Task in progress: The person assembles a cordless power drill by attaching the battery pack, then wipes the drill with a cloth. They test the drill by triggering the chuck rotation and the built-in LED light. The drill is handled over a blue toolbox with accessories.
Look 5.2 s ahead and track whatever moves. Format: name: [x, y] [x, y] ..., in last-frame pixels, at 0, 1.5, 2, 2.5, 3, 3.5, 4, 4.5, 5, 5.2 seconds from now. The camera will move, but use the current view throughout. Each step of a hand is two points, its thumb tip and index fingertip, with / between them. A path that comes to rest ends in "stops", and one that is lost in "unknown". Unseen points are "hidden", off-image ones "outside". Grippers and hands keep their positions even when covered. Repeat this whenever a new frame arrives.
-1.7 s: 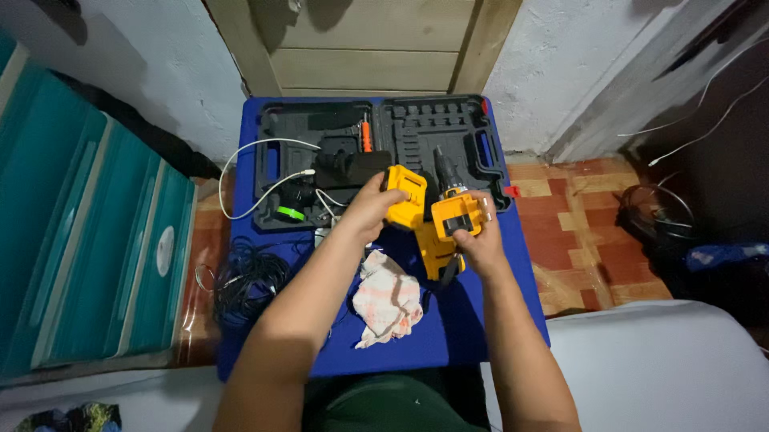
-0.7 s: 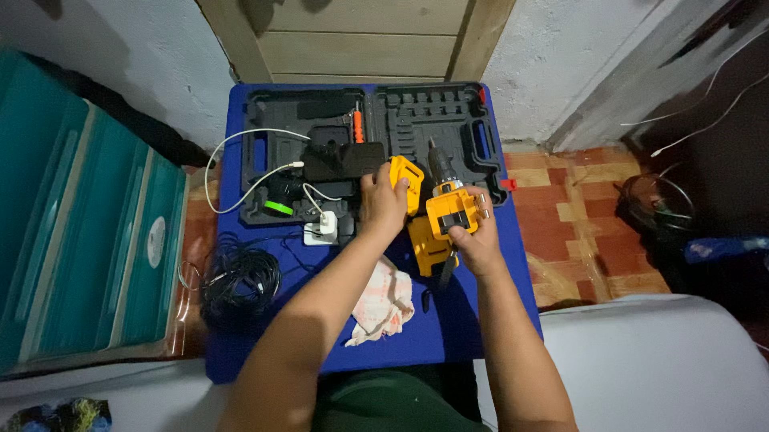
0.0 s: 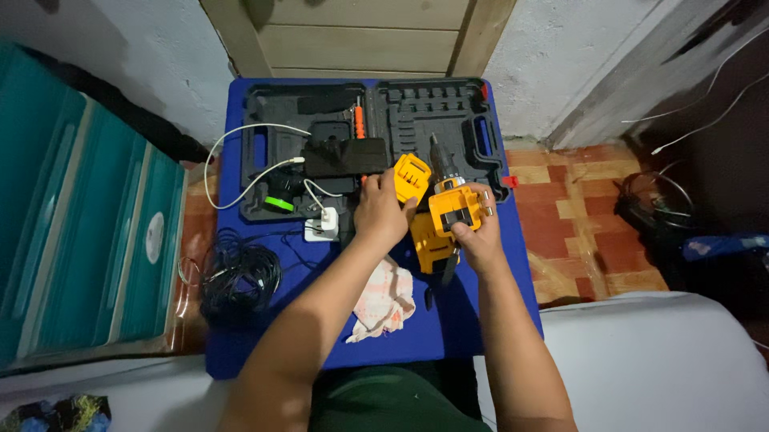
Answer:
yellow and black cordless drill: [453, 196] [451, 196] [452, 198] [451, 200] [445, 202] [447, 202] [445, 203] [436, 209] stops
yellow and black battery pack: [431, 244] [432, 246] [412, 237] [396, 213] [386, 203] [384, 198] [388, 190] [393, 185] [397, 194] [397, 198]
left hand: [413, 203]/[391, 170] [431, 279]/[416, 214] [418, 273]/[396, 192] [394, 237]/[370, 152] [362, 187]/[383, 163] [356, 176]/[380, 172] [362, 187]/[380, 162] [367, 195]/[381, 159] [364, 182]/[381, 172] [371, 193]/[385, 179]
right hand: [455, 226]/[463, 188] [453, 225]/[463, 190] [451, 227]/[463, 191] [448, 227]/[460, 190] [436, 231]/[451, 194] [439, 230]/[452, 194] [435, 232]/[451, 195] [418, 240]/[438, 198] stops

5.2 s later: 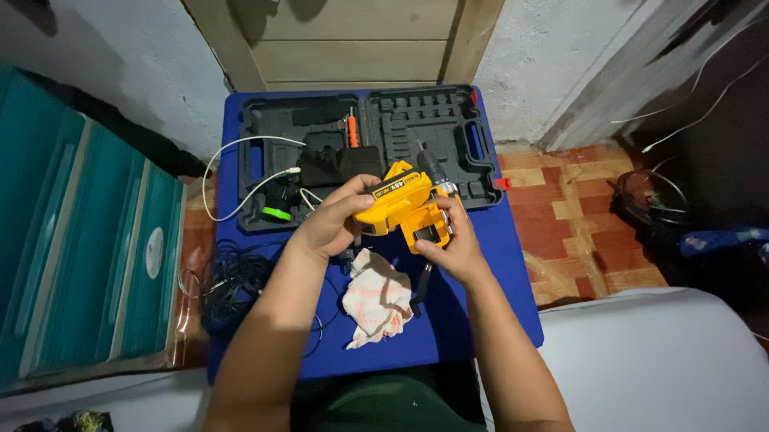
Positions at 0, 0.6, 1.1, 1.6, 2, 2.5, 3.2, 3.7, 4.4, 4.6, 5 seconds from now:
yellow and black battery pack: [393, 203] [387, 207] [381, 202] [388, 192] [402, 198] [409, 194] [408, 190] [402, 188] [409, 190] [410, 191] [398, 195]
left hand: [368, 198]/[381, 185] [372, 215]/[393, 178] [375, 227]/[382, 158] [381, 217]/[392, 160] [378, 207]/[419, 170] [387, 210]/[431, 189] [391, 217]/[435, 203] [386, 218]/[433, 209] [379, 216]/[421, 186] [375, 219]/[418, 189] [413, 239]/[400, 192]
right hand: [415, 244]/[432, 205] [410, 249]/[427, 204] [411, 253]/[433, 192] [421, 242]/[432, 192] [418, 243]/[438, 171] [416, 244]/[447, 159] [418, 242]/[445, 158] [416, 241]/[422, 153] [421, 243]/[427, 158] [424, 244]/[429, 158] [413, 247]/[413, 168]

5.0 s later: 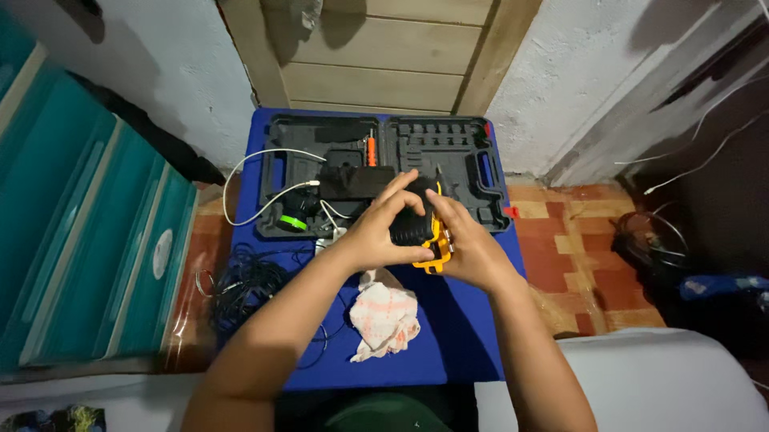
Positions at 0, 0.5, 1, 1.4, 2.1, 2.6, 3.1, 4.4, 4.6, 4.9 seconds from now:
yellow and black cordless drill: [439, 244] [435, 239] [440, 236] [438, 234] [437, 232] stops
left hand: [427, 258]/[418, 213] [418, 250]/[416, 172] [427, 258]/[421, 166] [424, 264]/[422, 175] [425, 257]/[414, 168] [423, 277]/[424, 181] [410, 271]/[418, 174] [416, 266]/[426, 196] [415, 268]/[428, 197] [420, 271]/[427, 193]
right hand: [425, 266]/[431, 192] [425, 264]/[442, 178] [423, 259]/[451, 174] [418, 264]/[439, 177] [418, 259]/[432, 183] [416, 264]/[431, 183] [413, 265]/[432, 186] [419, 248]/[441, 182] stops

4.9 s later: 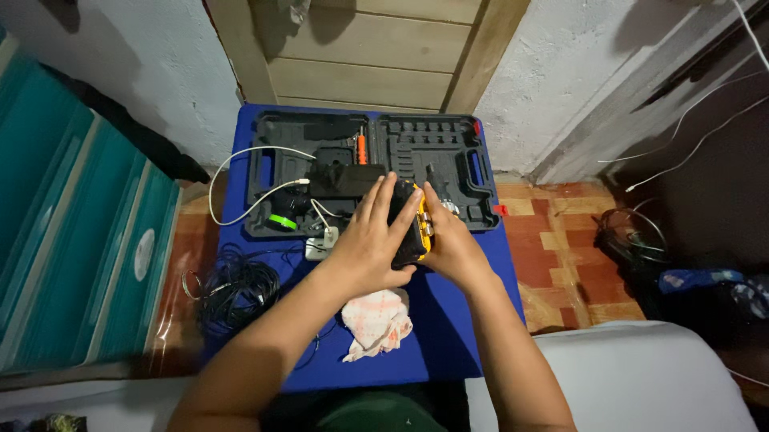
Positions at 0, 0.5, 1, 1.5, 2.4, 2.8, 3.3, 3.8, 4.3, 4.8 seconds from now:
yellow and black battery pack: [408, 224] [407, 226] [406, 233] [405, 237] [404, 241] [402, 243] [397, 238] [391, 230] stops
left hand: [410, 269]/[417, 191] [407, 267]/[417, 195] [407, 271]/[421, 200] [402, 284]/[422, 209] [399, 286]/[424, 216] [399, 282]/[423, 217] [399, 275]/[407, 199] [390, 263]/[406, 185] [406, 279]/[398, 181] [411, 238]/[373, 174]
right hand: [408, 249]/[428, 182] [407, 253]/[427, 182] [430, 268]/[447, 196] [431, 256]/[433, 211] [428, 254]/[434, 212] [429, 254]/[434, 213] [425, 252]/[433, 210] [413, 252]/[415, 213] [413, 255]/[418, 219] [412, 255]/[417, 223]

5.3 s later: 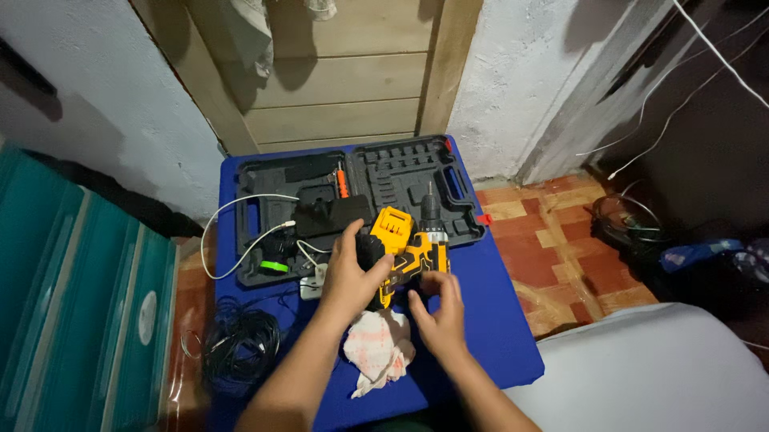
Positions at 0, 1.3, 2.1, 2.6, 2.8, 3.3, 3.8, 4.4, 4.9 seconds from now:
yellow and black cordless drill: [417, 257] [414, 266] [423, 268] [451, 257] [452, 256] [425, 273] [422, 269] [414, 265] [411, 262]
yellow and black battery pack: [375, 268] [369, 285] [373, 290] [387, 292] [391, 295] [395, 346] [395, 343] [397, 341] [402, 337]
left hand: [389, 258]/[358, 219] [382, 277]/[354, 242] [383, 283]/[362, 249] [390, 291]/[378, 257] [393, 286]/[380, 256] [402, 268]/[417, 275] [405, 273]/[419, 277] [409, 293]/[413, 276] [408, 292]/[412, 277]
right hand: [412, 294]/[426, 278] [422, 300]/[435, 276] [424, 285]/[455, 243] [460, 274]/[490, 230] [466, 273]/[494, 223] [449, 288]/[447, 235] [440, 282]/[436, 232] [436, 282]/[465, 223] [414, 295]/[435, 281]

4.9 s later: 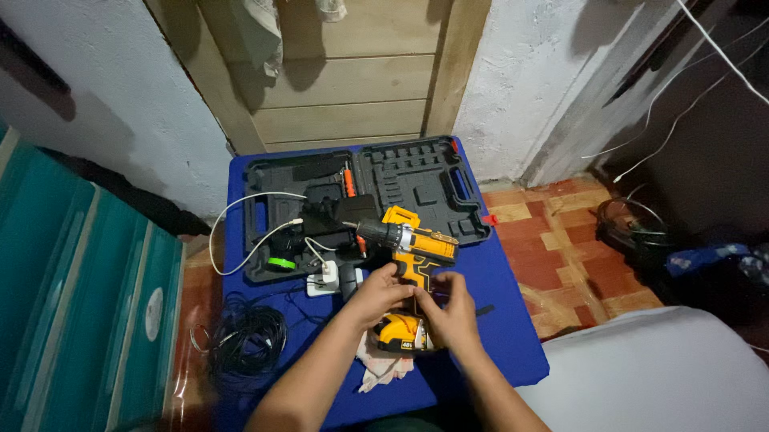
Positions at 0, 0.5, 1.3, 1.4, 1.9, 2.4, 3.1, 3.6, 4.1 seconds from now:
yellow and black cordless drill: [416, 259] [420, 257] [421, 259] [421, 259] [423, 259] [426, 258] [434, 253] stops
yellow and black battery pack: [406, 334] [417, 333] [418, 336] [418, 337] [419, 339] [417, 336] [428, 329] stops
left hand: [412, 289]/[417, 274] [408, 289]/[419, 275] [413, 288]/[416, 285] [412, 292]/[417, 285] [417, 295]/[424, 282] [412, 294]/[425, 275] [418, 294]/[435, 266] [418, 297]/[433, 267] [420, 292]/[431, 272]
right hand: [418, 292]/[440, 278] [405, 277]/[442, 262] [404, 276]/[440, 270] [405, 276]/[439, 271] [409, 276]/[441, 273] [407, 276]/[443, 270] [415, 270]/[449, 263] stops

